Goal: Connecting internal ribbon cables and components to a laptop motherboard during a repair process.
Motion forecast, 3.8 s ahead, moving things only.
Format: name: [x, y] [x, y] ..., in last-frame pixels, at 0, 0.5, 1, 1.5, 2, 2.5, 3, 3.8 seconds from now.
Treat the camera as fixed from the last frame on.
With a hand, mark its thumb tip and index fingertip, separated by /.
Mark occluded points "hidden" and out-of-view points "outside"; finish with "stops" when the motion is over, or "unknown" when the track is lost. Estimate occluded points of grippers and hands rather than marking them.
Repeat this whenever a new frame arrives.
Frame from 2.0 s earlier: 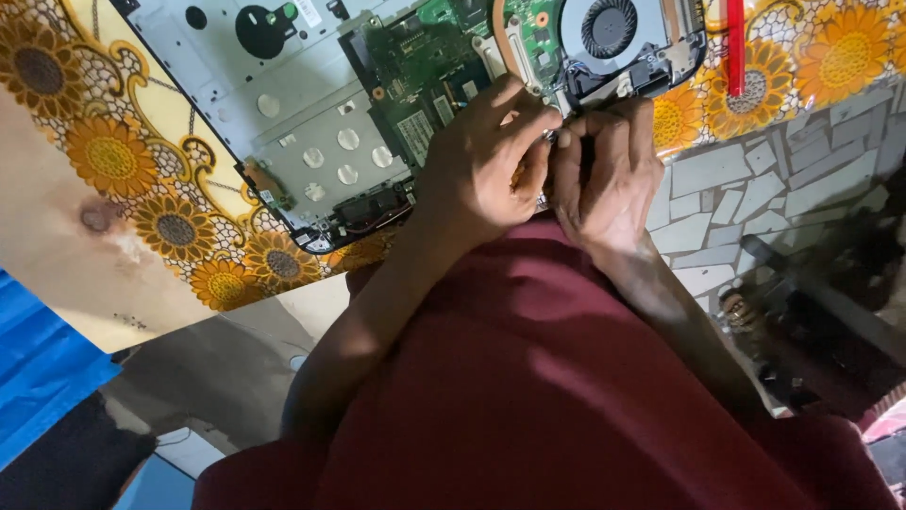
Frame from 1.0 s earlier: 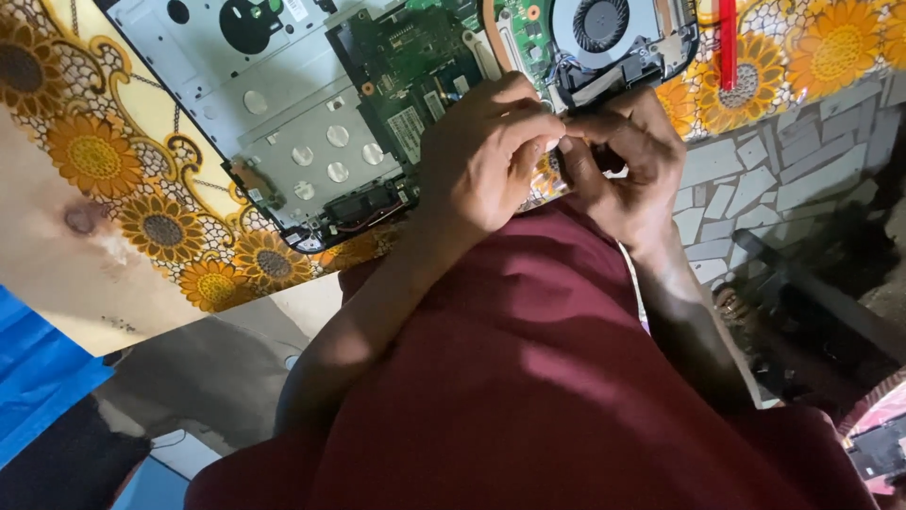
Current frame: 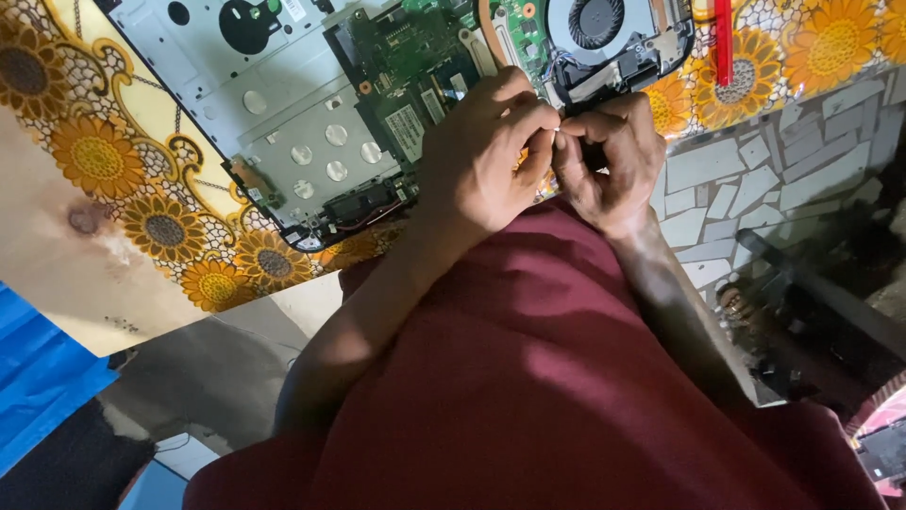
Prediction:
thin white cable: [555, 132] [554, 129] [555, 128] [541, 124] [537, 125] [540, 122] [538, 120] [548, 120]
left hand: [535, 134]/[536, 138] [532, 129]/[533, 115] [546, 118]/[534, 124] [535, 141]/[535, 107] [531, 139]/[526, 107] [532, 136]/[533, 104] [524, 141]/[529, 110] [539, 125]/[525, 139]
right hand: [562, 135]/[570, 124] [566, 140]/[569, 130] [568, 128]/[576, 123] [556, 129]/[557, 123] [565, 120]/[548, 125] [559, 116]/[558, 127] [556, 113]/[560, 128] [568, 116]/[571, 122]

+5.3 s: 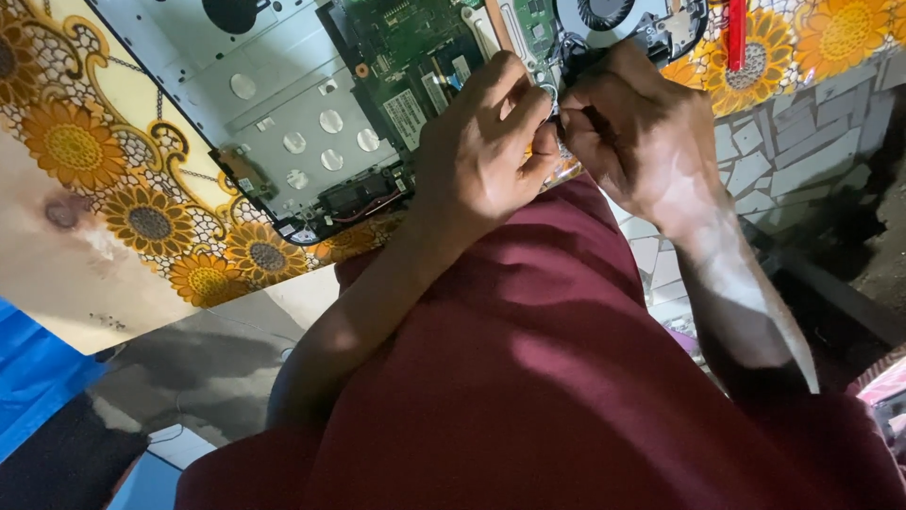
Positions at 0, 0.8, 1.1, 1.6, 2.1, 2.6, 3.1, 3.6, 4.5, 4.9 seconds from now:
thin white cable: [553, 108] [555, 102] [555, 103] [553, 105] [568, 109] [575, 110] [565, 114] stops
left hand: [539, 122]/[529, 116] [543, 123]/[538, 103] [529, 115]/[531, 111] [549, 117]/[535, 108] [552, 107]/[554, 115] [577, 103]/[576, 107] [566, 117]/[558, 112] [543, 110]/[560, 116] [550, 117]/[557, 111] [562, 110]/[552, 110]
right hand: [578, 103]/[570, 106] [577, 104]/[575, 110] [586, 109]/[574, 109] [588, 111]/[573, 108] [582, 108]/[586, 106] [578, 114]/[581, 106] [577, 114]/[583, 116] [577, 117]/[577, 112] [575, 121]/[584, 110] [569, 126]/[581, 108]

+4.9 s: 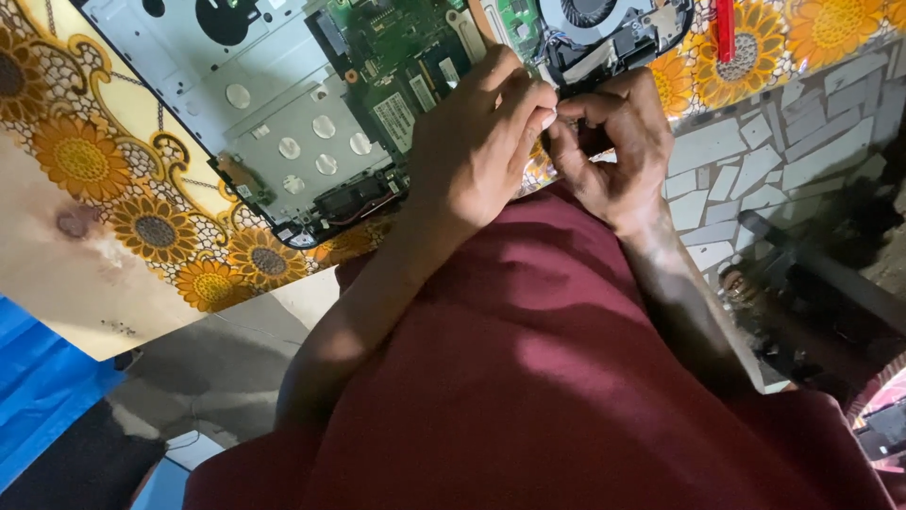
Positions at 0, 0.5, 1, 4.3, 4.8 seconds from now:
open laptop with exposed motherboard: [372, 65] [372, 65] [372, 65] [395, 35] [390, 38]
thin white cable: [552, 115] [552, 114] [448, 89] stops
left hand: [545, 109]/[535, 109] [547, 111]/[540, 111] [525, 108]/[526, 105] [411, 159]/[372, 47] [411, 161]/[385, 19]
right hand: [553, 124]/[565, 107] [566, 120]/[565, 107] [577, 104]/[585, 107] unknown

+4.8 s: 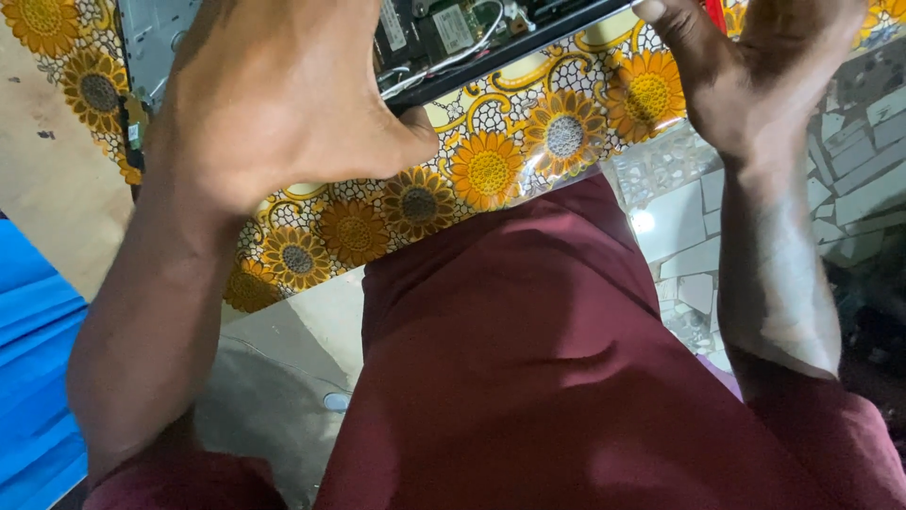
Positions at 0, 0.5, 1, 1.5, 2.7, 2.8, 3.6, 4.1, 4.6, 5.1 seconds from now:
open laptop with exposed motherboard: [403, 28] outside [378, 38] [374, 50] [368, 61] stops
thin white cable: [450, 61] [450, 61] [450, 61] [450, 61] [511, 72] [515, 67] [516, 73] [519, 81] [517, 84] [507, 83]
left hand: [417, 124]/outside [419, 120]/outside [459, 171]/[455, 36] [464, 160]/[459, 75] [508, 97]/[506, 99] [507, 96]/[506, 96] [512, 91]/[515, 80] [518, 98]/[509, 98] [507, 111]/[510, 101] [506, 106]/[512, 102]

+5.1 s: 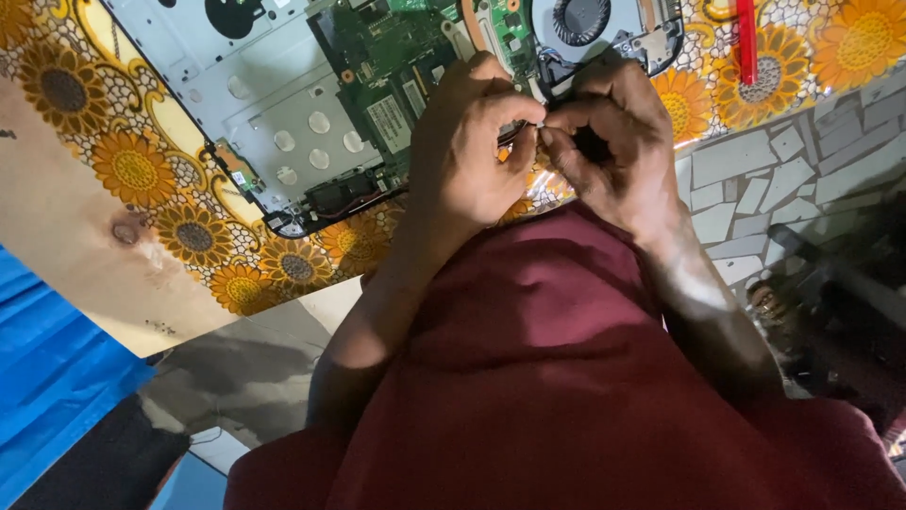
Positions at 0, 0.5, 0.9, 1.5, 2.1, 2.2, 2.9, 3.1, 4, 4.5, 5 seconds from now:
left hand: [524, 130]/[532, 128] [529, 131]/[532, 97] [507, 130]/[514, 96] [517, 129]/[512, 104] [501, 120]/[504, 116] [501, 119]/[507, 115] [503, 122]/[505, 117] [502, 123]/[506, 118] [516, 126]/[527, 89] [512, 136]/[525, 103] [496, 132]/[522, 94]

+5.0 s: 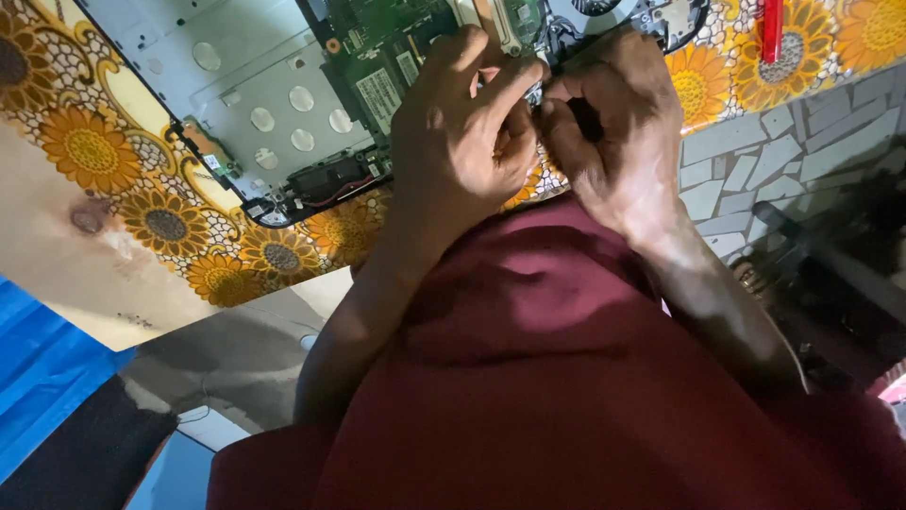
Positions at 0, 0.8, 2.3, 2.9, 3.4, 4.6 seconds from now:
left hand: [501, 116]/[532, 73] [523, 114]/[541, 79] [519, 95]/[531, 81] [519, 96]/[528, 85] [514, 97]/[527, 107] [520, 108]/[512, 118]
right hand: [560, 102]/[562, 117] [556, 99]/[558, 109] [555, 98]/[560, 101] [561, 100]/[563, 99] [568, 101]/[562, 92] [659, 37]/[579, 36]

